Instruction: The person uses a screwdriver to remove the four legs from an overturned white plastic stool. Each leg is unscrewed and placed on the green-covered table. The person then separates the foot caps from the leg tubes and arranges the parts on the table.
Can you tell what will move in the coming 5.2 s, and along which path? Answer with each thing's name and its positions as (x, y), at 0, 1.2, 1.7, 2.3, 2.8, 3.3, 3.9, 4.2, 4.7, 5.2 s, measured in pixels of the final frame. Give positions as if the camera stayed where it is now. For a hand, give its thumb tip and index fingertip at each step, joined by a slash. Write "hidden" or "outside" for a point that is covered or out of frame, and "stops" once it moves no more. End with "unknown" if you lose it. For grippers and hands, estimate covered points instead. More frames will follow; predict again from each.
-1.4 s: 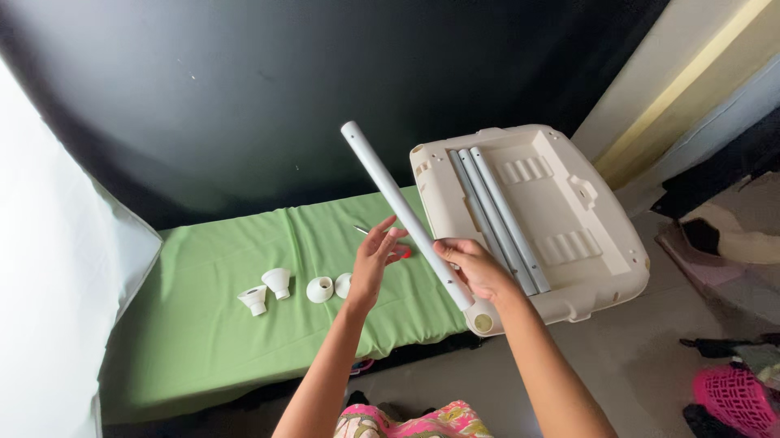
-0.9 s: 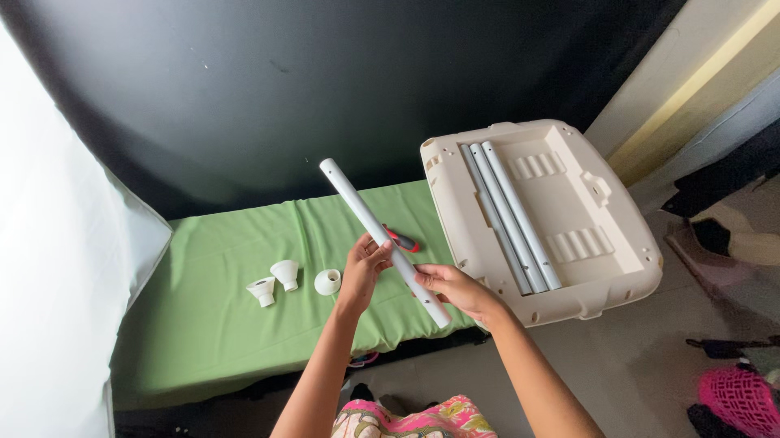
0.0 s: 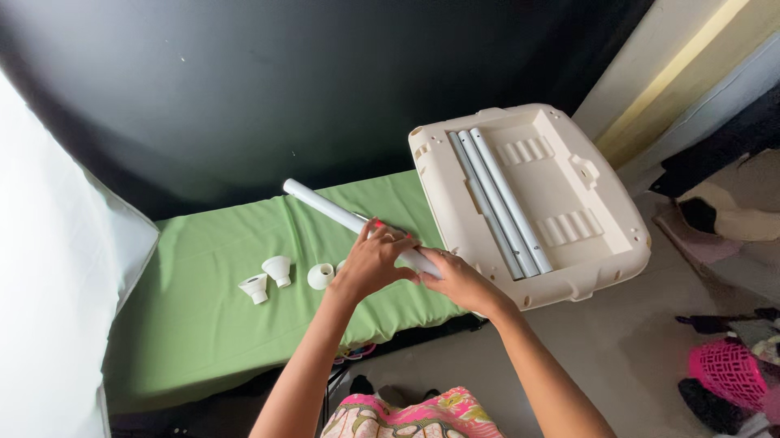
light gray metal leg tube: (372, 234) (352, 237) (375, 243) (405, 239) (406, 238) (409, 267) (452, 241) (445, 245) (439, 246) (429, 295)
left hand: (415, 280)/(415, 245) (401, 277)/(399, 258) (438, 287)/(436, 266) (471, 297)/(466, 271) (469, 288)/(449, 281) (471, 296)/(463, 293) (475, 286)/(468, 280) (474, 289)/(470, 283) (476, 289)/(471, 284) (478, 328)/(508, 324)
right hand: (418, 278)/(415, 252) (402, 280)/(400, 248) (439, 289)/(441, 257) (490, 307)/(488, 279) (487, 307)/(494, 268) (487, 305)/(494, 269) (485, 303)/(495, 271) (487, 303)/(495, 270) (485, 293)/(493, 273) (482, 296)/(489, 280)

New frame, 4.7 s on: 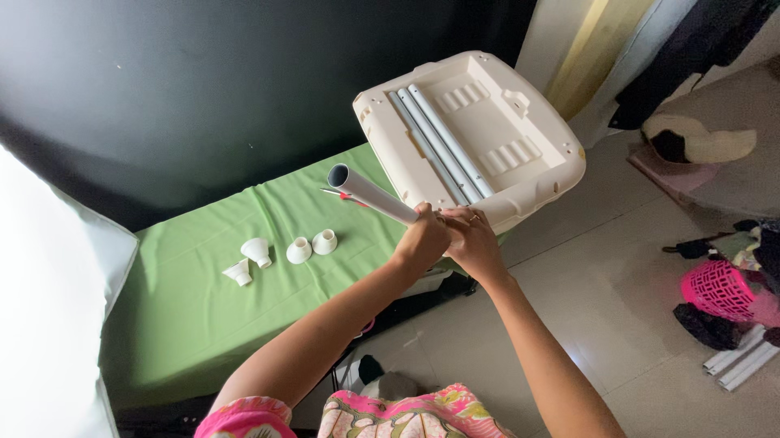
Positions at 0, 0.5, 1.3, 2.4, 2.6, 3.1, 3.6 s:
light gray metal leg tube: (388, 204) (376, 244) (396, 215) (408, 229) (406, 249) (412, 225) (420, 203)
left hand: (428, 239)/(423, 235) (426, 267)/(450, 257) (430, 224)/(424, 219) (436, 237)/(429, 232) (436, 244)/(429, 234) (434, 237)/(428, 231) (441, 229)/(436, 215)

